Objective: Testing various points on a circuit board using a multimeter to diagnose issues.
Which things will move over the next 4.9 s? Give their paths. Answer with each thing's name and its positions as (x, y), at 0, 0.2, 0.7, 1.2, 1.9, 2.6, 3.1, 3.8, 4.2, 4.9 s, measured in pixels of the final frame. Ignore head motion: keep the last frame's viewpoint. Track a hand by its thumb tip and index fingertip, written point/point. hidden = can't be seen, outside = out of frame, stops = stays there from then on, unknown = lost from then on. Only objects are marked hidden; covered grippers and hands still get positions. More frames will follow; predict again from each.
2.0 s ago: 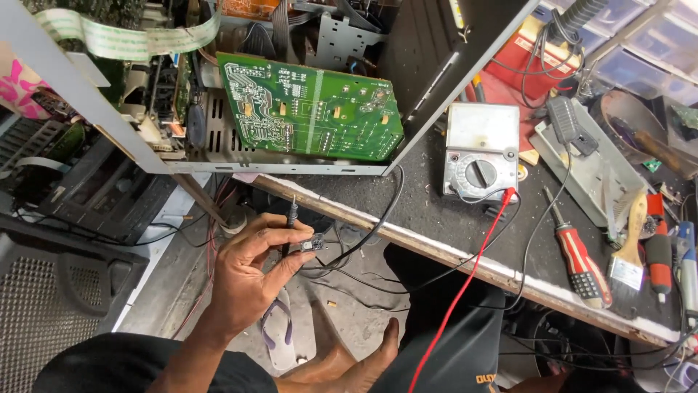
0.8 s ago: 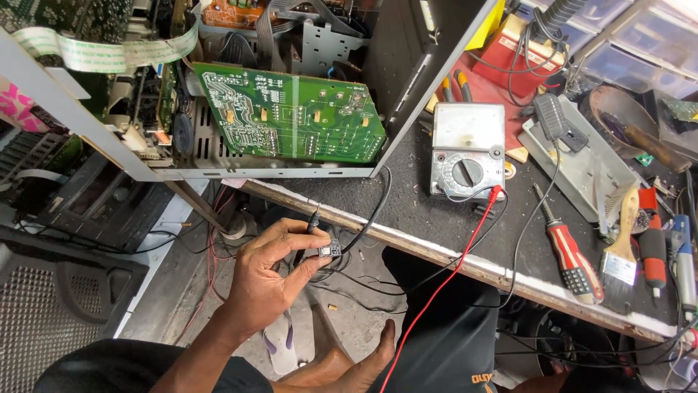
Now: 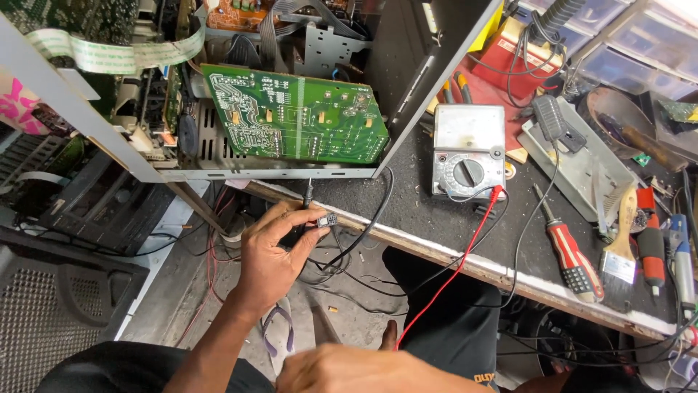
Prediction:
black multimeter probe: (306, 201) (305, 195) (327, 181) (334, 171) (336, 165) (335, 164) (331, 157) (338, 163) (333, 163) (331, 163)
red multimeter probe: hidden (382, 294) (367, 176) (369, 169) (366, 167) (365, 166) (373, 164) (363, 171) (395, 186) (366, 193)
small black relay: (326, 221) (325, 216) (341, 203) (351, 190) (351, 185) (342, 184) (338, 181) (346, 184) (372, 187) (415, 190)
left hand: (325, 230)/(322, 211) (324, 223)/(322, 205) (335, 209)/(339, 196) (340, 199)/(344, 184) (342, 191)/(345, 176) (337, 193)/(341, 178) (336, 187)/(335, 173) (342, 192)/(341, 175) (329, 182)/(341, 177) (336, 176)/(333, 163)
right hand: (265, 373)/(269, 373) (340, 298)/(317, 267) (364, 191)/(367, 182) (372, 183)/(371, 172) (369, 184)/(368, 170) (364, 182)/(365, 172) (380, 183)/(375, 171) (355, 193)/(353, 183) (392, 198)/(390, 194) (366, 212)/(363, 202)

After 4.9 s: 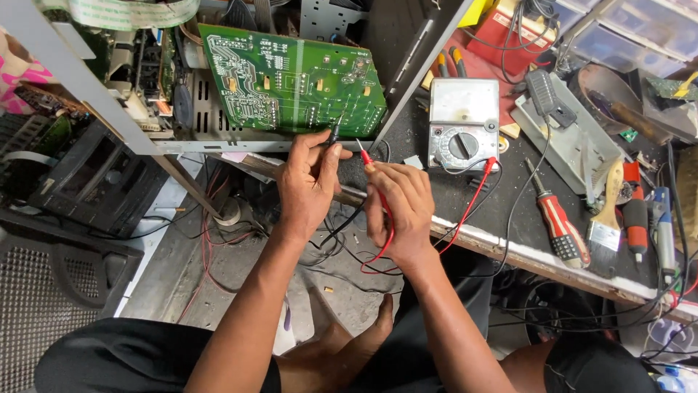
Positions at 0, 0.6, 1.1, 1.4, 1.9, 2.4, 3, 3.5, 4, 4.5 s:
red multimeter probe: (369, 164) (358, 140) (361, 140) (357, 141) stops
right hand: (369, 183)/(365, 173) (356, 165)/(357, 145) (359, 164)/(361, 144) (358, 166)/(359, 145) stops

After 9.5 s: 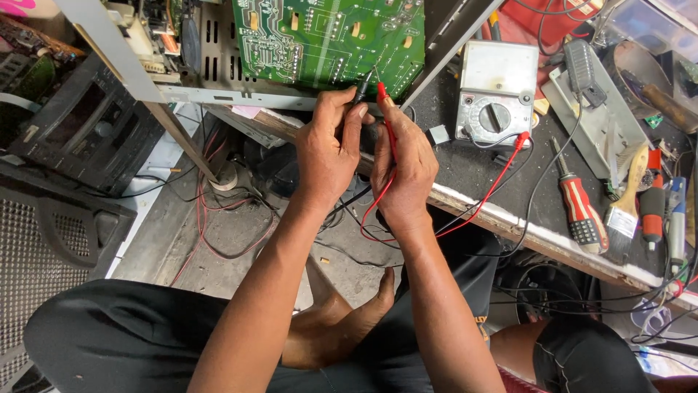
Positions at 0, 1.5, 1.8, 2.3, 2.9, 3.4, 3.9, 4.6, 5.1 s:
black multimeter probe: (361, 91) (348, 103) (345, 107) (347, 106) (349, 106) (352, 99) (356, 94) (359, 90) (361, 89)
red multimeter probe: (384, 97) (384, 103) (374, 123) (380, 115) (405, 112) (403, 111) (405, 111) (382, 99) (382, 99)
left hand: (361, 106)/(359, 91) (353, 114)/(349, 102) (349, 113)/(344, 107) (350, 113)/(345, 106) (355, 113)/(347, 109) (356, 110)/(351, 98) (359, 108)/(355, 95) stops
right hand: (381, 128)/(385, 105) (381, 133)/(387, 107) (375, 140)/(377, 124) (381, 130)/(379, 117) (406, 134)/(404, 119) (403, 132)/(402, 116) (403, 133)/(403, 118) (382, 133)/(380, 105) (383, 133)/(382, 108)

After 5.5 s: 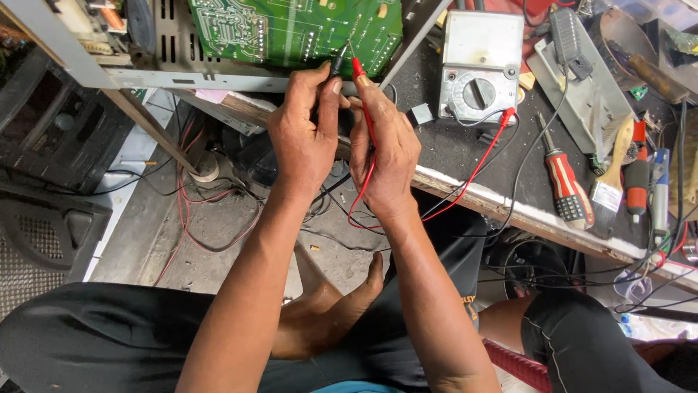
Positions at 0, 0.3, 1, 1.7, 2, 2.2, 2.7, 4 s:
black multimeter probe: (336, 66) (339, 66) (339, 65) (337, 64) (336, 67) (295, 116) hidden hidden
red multimeter probe: (360, 74) (362, 74) (365, 72) (363, 74) (370, 75) (397, 117) hidden hidden
black power cord: (335, 184) (335, 184) (335, 184) (335, 184) (335, 184) (335, 184) (335, 184) (219, 190)
left hand: (334, 85)/(332, 72) (335, 82)/(334, 73) (337, 81)/(334, 73) (336, 80)/(336, 67) (333, 86)/(331, 72) (292, 133)/(287, 113) (278, 242)/(276, 229) (188, 237)/(244, 222)
right hand: (365, 114)/(362, 86) (362, 112)/(361, 86) (371, 119)/(369, 84) (361, 110)/(361, 82) (371, 115)/(371, 87) (388, 146)/(391, 123) (334, 269)/(332, 276) (336, 261)/(314, 256)

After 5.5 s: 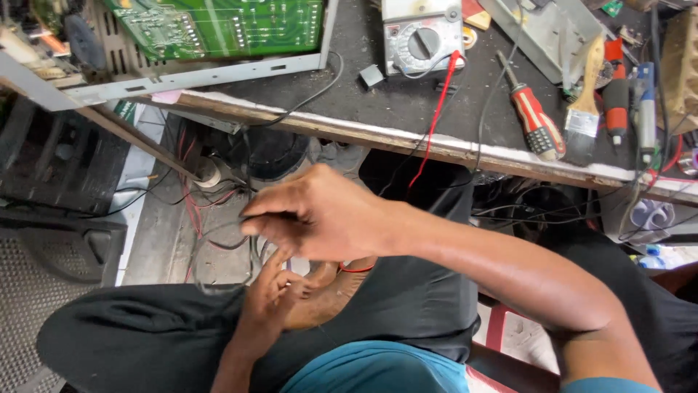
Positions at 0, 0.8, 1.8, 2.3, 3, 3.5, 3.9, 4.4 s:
black power cord: (207, 240) (303, 131) stops
left hand: (289, 284)/(295, 260) (300, 216)/(309, 217) (332, 223)/(341, 228) (337, 224)/(347, 230) stops
right hand: (247, 232)/(242, 231) (452, 247)/(427, 230) outside (676, 142)/(669, 122) (660, 119)/(658, 99) (649, 116)/(650, 106) (647, 107)/(640, 105) (673, 106)/(674, 115)

